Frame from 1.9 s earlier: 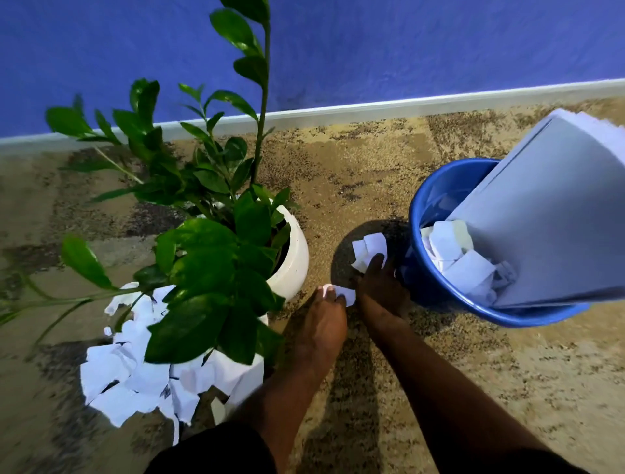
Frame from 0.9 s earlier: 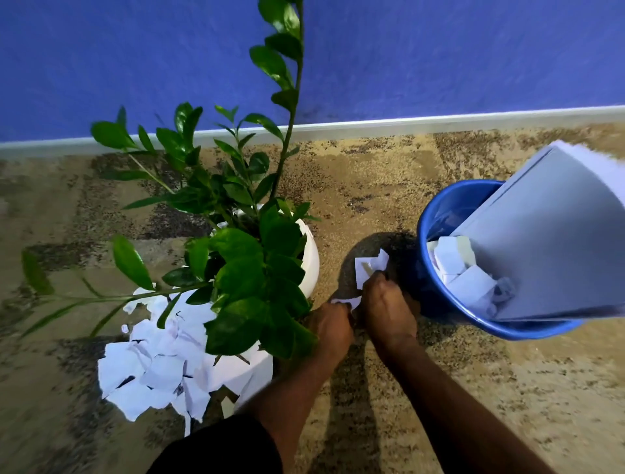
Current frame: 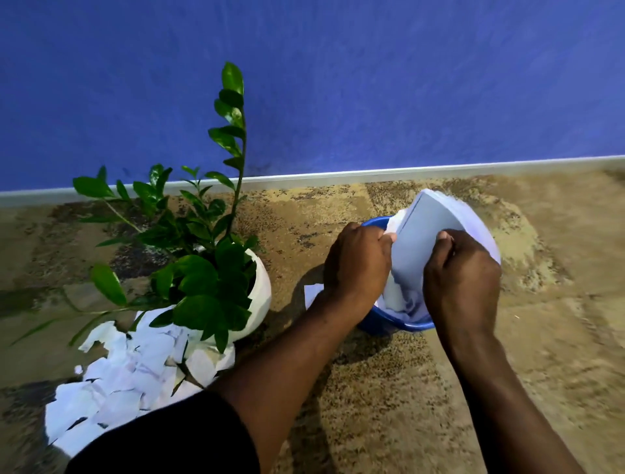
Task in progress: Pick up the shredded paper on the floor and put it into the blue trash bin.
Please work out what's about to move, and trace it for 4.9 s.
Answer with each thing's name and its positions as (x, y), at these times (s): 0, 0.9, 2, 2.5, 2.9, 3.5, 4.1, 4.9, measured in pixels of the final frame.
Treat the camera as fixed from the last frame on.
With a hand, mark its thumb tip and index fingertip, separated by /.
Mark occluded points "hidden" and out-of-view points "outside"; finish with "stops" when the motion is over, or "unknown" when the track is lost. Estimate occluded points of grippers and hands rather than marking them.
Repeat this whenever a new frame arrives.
torn white paper scrap: hidden (324, 331) (332, 332) (336, 332) (418, 254) hidden hidden hidden
left hand: (387, 227)/(381, 252) (308, 315)/(304, 310) (314, 302)/(303, 298) (322, 304)/(317, 304) (409, 252)/(389, 236) (286, 387)/(273, 354) (187, 395)/(165, 377) (201, 365)/(187, 339)
right hand: (451, 231)/(439, 254) (332, 351)/(336, 348) (329, 339)/(334, 330) (337, 345)/(338, 338) (424, 262)/(436, 244) (310, 365)/(316, 337) (211, 396)/(221, 377) (206, 372)/(207, 378)

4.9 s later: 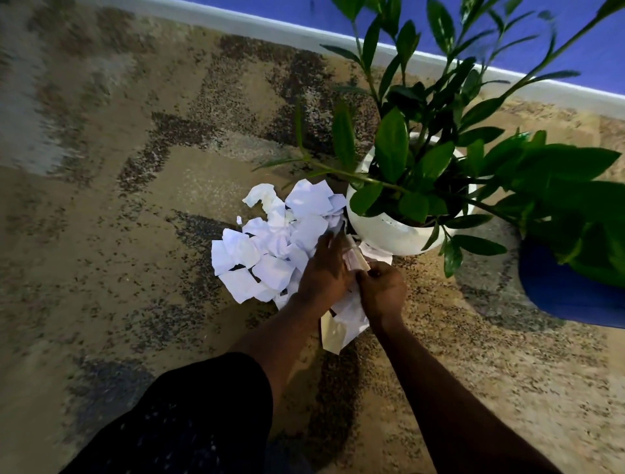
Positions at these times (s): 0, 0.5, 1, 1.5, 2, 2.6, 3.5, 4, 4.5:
white and beige paper scraps: (355, 258) (409, 290) (469, 299) (511, 299) outside outside hidden hidden hidden
thin white paper scraps: (377, 254) (377, 254) (377, 262) (404, 271) outside outside hidden hidden hidden
small crumpled white paper scrap: hidden hidden hidden hidden hidden (587, 388) (477, 347) (489, 339) hidden
rectangular white paper scrap: hidden (394, 316) (394, 316) (394, 316) (394, 316) (394, 316) (379, 331) (388, 322) outside
left hand: (354, 264)/(344, 233) (369, 258)/(360, 260) (375, 258)/(354, 249) (394, 265)/(386, 262) outside/(624, 288) outside (358, 322)/(366, 295) (372, 314)/(375, 301) outside
right hand: (358, 273)/(359, 280) (424, 294)/(420, 301) (485, 309)/(477, 301) (532, 313)/(521, 305) outside outside (470, 356)/(478, 340) (482, 339)/(483, 334) outside

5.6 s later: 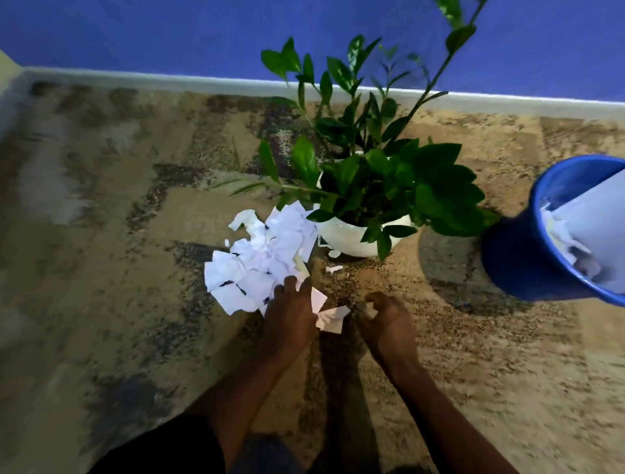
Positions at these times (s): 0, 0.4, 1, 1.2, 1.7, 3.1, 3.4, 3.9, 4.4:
angular white paper scrap: (316, 299) (313, 304) (330, 291) (379, 270) outside hidden hidden hidden hidden
folded beige paper scrap: (333, 319) (325, 316) (349, 310) (405, 285) outside hidden hidden hidden hidden
small bunch of white paper scraps: hidden hidden hidden hidden hidden (281, 271) (282, 272) (278, 265) (337, 287)
bunch of white paper pieces: hidden hidden hidden hidden hidden (286, 247) (288, 247) (304, 252) (370, 289)
left hand: (314, 311)/(308, 277) (299, 308)/(307, 288) (329, 297)/(325, 275) (378, 282)/(364, 261) (613, 198)/(589, 201) (282, 274)/(272, 256) (281, 272)/(282, 274) (278, 260)/(275, 256) (345, 284)/(339, 270)
right hand: (359, 313)/(365, 298) (329, 324)/(337, 297) (367, 302)/(363, 299) (423, 280)/(416, 284) outside (288, 261)/(298, 266) (285, 254)/(297, 258) (301, 263)/(298, 262) (372, 297)/(369, 299)

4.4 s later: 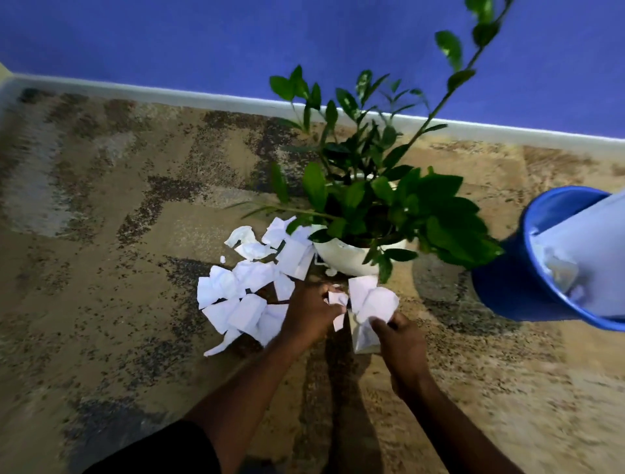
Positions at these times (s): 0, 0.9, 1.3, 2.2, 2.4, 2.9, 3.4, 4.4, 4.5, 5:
small bunch of white paper scraps: (338, 307) (589, 211) (607, 219) hidden hidden hidden hidden hidden hidden hidden
bunch of white paper pieces: (370, 309) outside outside hidden hidden hidden hidden hidden hidden hidden
stack of white paper scraps: (259, 319) (259, 319) (259, 319) (259, 319) (259, 319) (273, 320) (279, 310) (499, 300) (538, 295) outside
left hand: (346, 304)/(339, 289) (586, 213)/(580, 204) (623, 217)/(616, 208) (400, 304)/(403, 282) (317, 304)/(316, 286) (260, 318)/(246, 287) (271, 309)/(267, 306) (483, 298)/(479, 284) (514, 291)/(501, 278) (615, 214)/(602, 219)
right hand: (372, 317)/(369, 319) outside outside (407, 312)/(423, 289) (338, 323)/(349, 299) (276, 328)/(296, 302) (278, 319)/(282, 315) (510, 310)/(509, 295) (556, 306)/(556, 288) outside

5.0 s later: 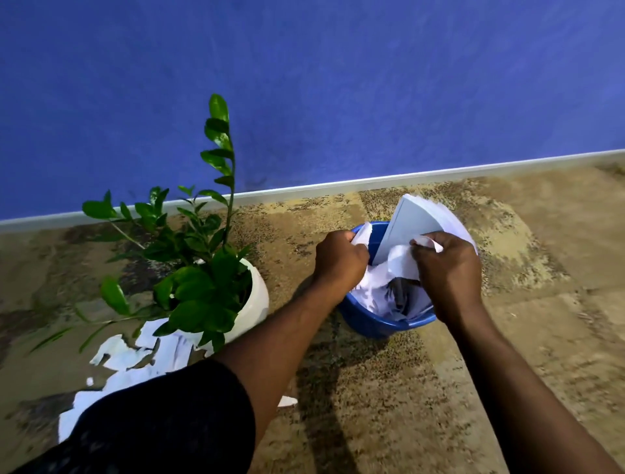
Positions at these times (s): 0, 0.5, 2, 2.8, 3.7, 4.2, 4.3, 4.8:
stack of white paper scraps: (402, 259) (386, 292) hidden hidden hidden hidden hidden hidden
small torn white paper scrap: hidden hidden (241, 377) (243, 378) (362, 260) hidden hidden hidden
tiny white paper shreds: hidden hidden (217, 365) hidden (341, 263) hidden hidden hidden
left hand: (364, 246)/(362, 250) (385, 226)/(394, 238) (220, 366)/(203, 350) (213, 359)/(209, 366) (331, 273)/(333, 280) (389, 261)/(380, 232) (386, 272)/(370, 234) (181, 391)/(185, 377)
right hand: (413, 239)/(411, 241) (408, 249)/(419, 224) (255, 386)/(261, 378) (252, 383)/(260, 376) (377, 264)/(375, 281) (406, 259)/(425, 235) (397, 265)/(413, 240) (210, 394)/(208, 372)

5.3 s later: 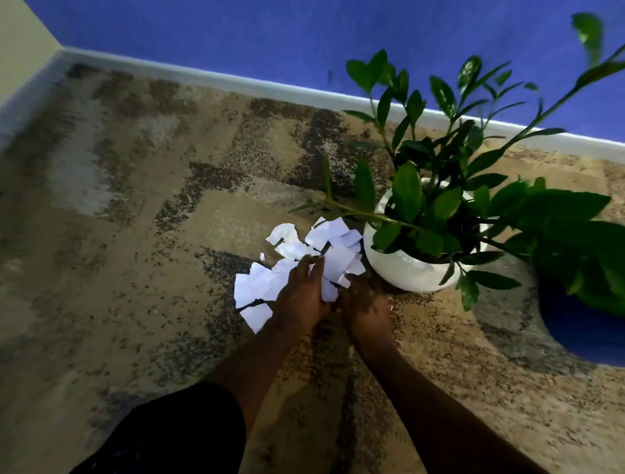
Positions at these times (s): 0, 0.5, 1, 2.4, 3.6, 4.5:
bunch of square white paper scraps: (341, 263) (337, 256) (339, 264) outside outside hidden
few torn white paper scraps: (283, 275) (291, 275) (298, 276) outside outside hidden
left hand: (336, 299)/(321, 254) (332, 289)/(327, 265) (324, 296)/(329, 275) outside outside (333, 324)/(335, 309)
right hand: (351, 286)/(350, 282) (335, 264)/(348, 258) (338, 270)/(345, 270) outside outside (379, 334)/(389, 311)

